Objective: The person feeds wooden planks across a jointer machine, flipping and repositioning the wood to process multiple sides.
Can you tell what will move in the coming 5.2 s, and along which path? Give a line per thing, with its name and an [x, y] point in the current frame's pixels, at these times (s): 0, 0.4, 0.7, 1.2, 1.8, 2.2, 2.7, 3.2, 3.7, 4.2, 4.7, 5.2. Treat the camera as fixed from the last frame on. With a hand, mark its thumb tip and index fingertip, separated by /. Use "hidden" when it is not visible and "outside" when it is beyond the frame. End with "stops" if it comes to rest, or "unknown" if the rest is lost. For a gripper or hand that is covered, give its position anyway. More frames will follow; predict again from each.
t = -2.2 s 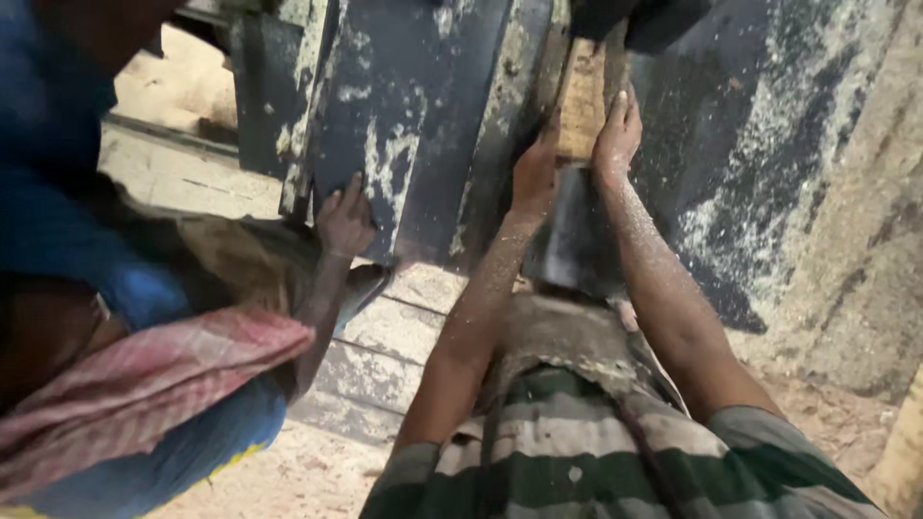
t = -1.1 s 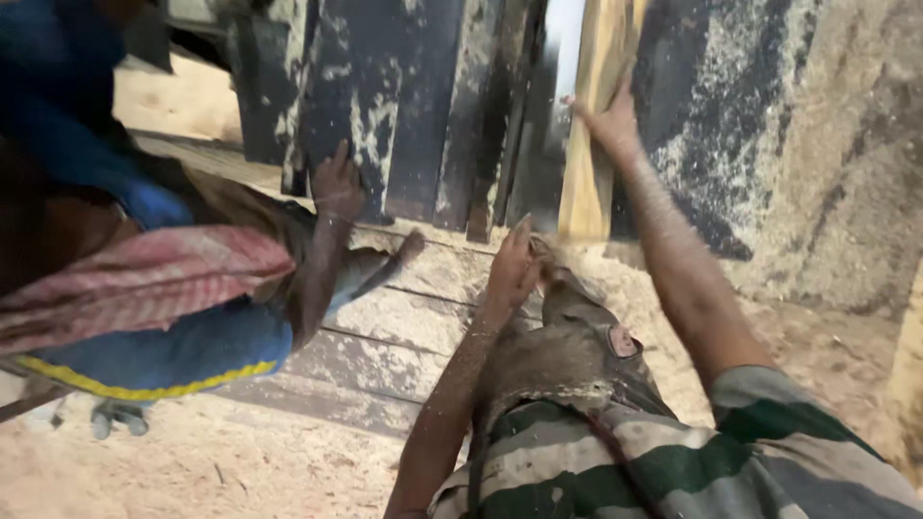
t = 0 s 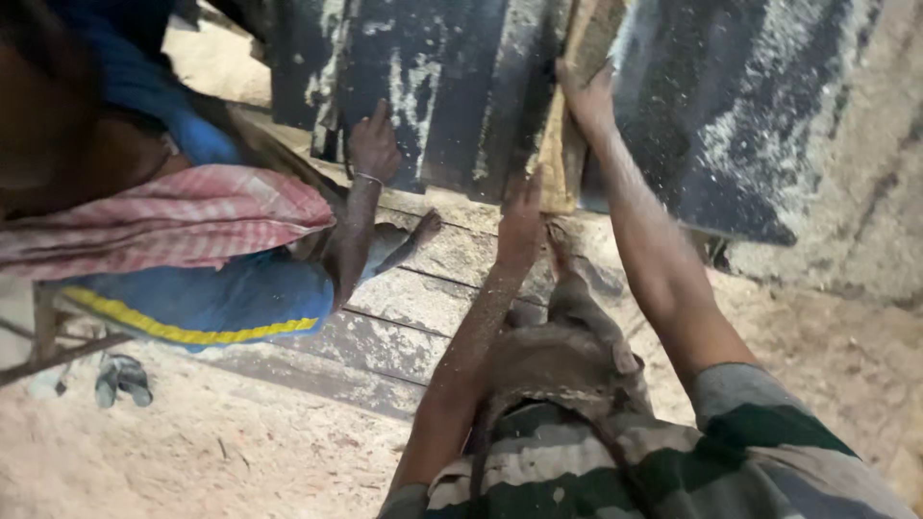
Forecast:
bark-edged wooden slab: [580, 87] [574, 43] outside outside outside [665, 32] [689, 81] [628, 179] [565, 157] [559, 121] [587, 114] [587, 56]
left hand: [534, 211]/[535, 166] [537, 181]/[529, 136] [558, 84]/[560, 38] [572, 87]/[572, 63] [556, 226]/[553, 201] [525, 293]/[523, 276] [490, 323]/[488, 304] [602, 337]/[581, 280] [534, 310]/[529, 283] [539, 261]/[540, 234] [549, 254]/[551, 224] [556, 144]/[563, 118]
right hand: [561, 73]/[606, 56] [585, 123]/[584, 106] [620, 32]/[617, 20] outside [717, 54]/[727, 48] [689, 137]/[703, 131] [676, 161]/[733, 156] [581, 274]/[638, 229] [526, 228]/[575, 210] [531, 161]/[577, 139] [583, 209]/[587, 188] [595, 101]/[600, 87]

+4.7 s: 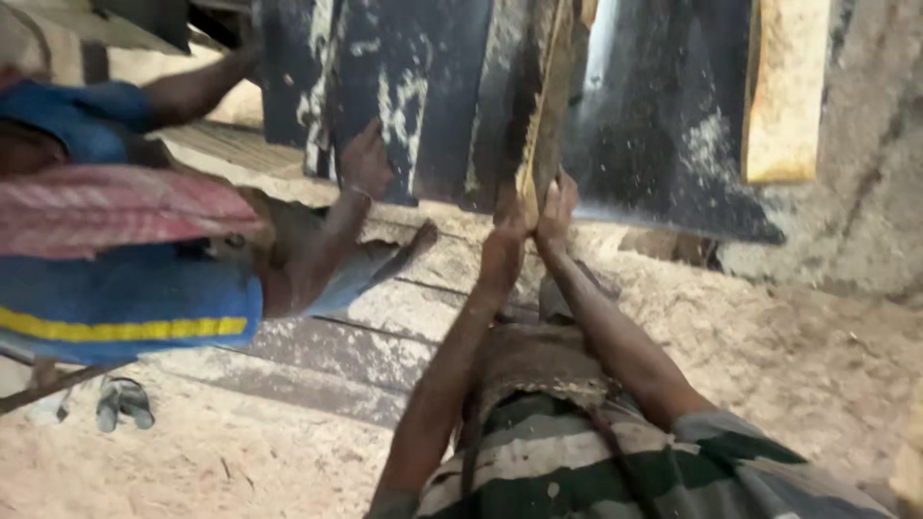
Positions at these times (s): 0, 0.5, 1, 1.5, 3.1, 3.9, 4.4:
bark-edged wooden slab: [549, 94] [546, 47] [514, 52] hidden hidden hidden hidden
short pale flat plank: [787, 87] [787, 87] [715, 92] [595, 148] hidden outside outside
left hand: [526, 221]/[525, 192] [524, 121]/[528, 99] [501, 130]/[498, 120] [538, 255]/[539, 256] [462, 293]/[454, 294] [455, 279]/[440, 285] [477, 264]/[471, 269]
right hand: [556, 184]/[560, 168] [558, 89]/[563, 78] [654, 133]/[729, 103] [562, 241]/[597, 226] unknown

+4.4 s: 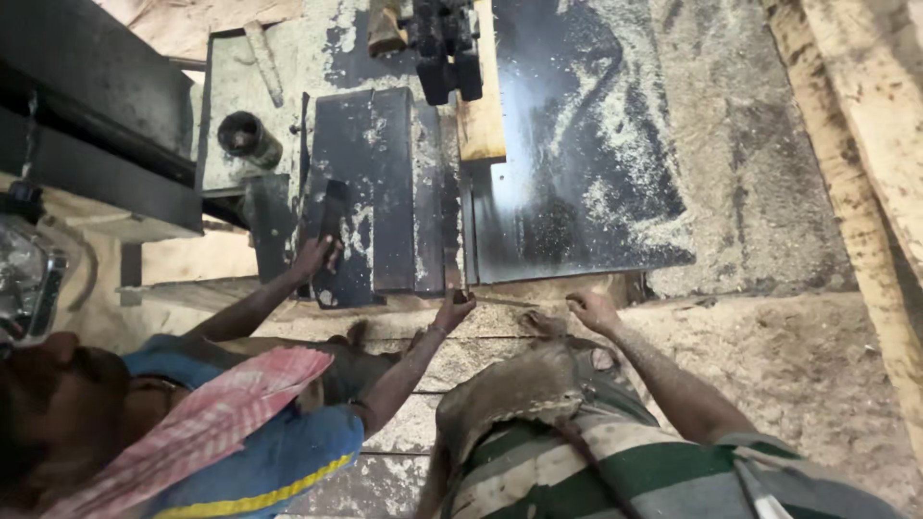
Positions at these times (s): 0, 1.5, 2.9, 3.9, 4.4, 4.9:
long wavy-edged pale plank: [873, 108] [873, 108] [720, 183] [703, 210] [627, 220] [540, 233]
left hand: [467, 396]/[463, 401] [479, 395]/[470, 398] [652, 329]/[664, 342] [646, 346]/[643, 338] [558, 331]/[573, 333] [492, 395]/[501, 390]
right hand: [566, 299]/[567, 292] [859, 449]/[795, 413] [730, 365]/[704, 356] [687, 342]/[648, 336] [599, 328]/[565, 329] [534, 369]/[528, 376]

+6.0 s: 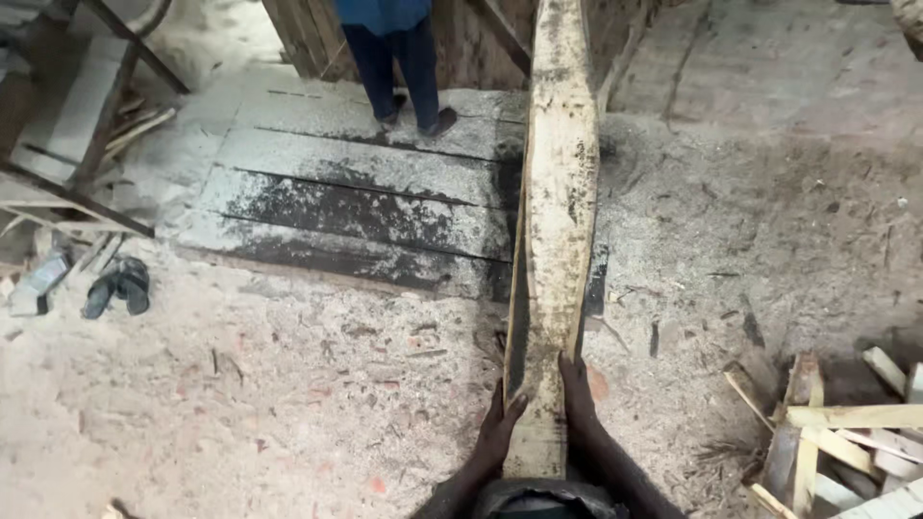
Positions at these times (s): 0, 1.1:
long wavy-edged pale plank: [558, 216] [584, 170]
left hand: [521, 379]/[507, 353] [522, 319]/[504, 308]
right hand: [567, 343]/[555, 342] [569, 282]/[572, 275]

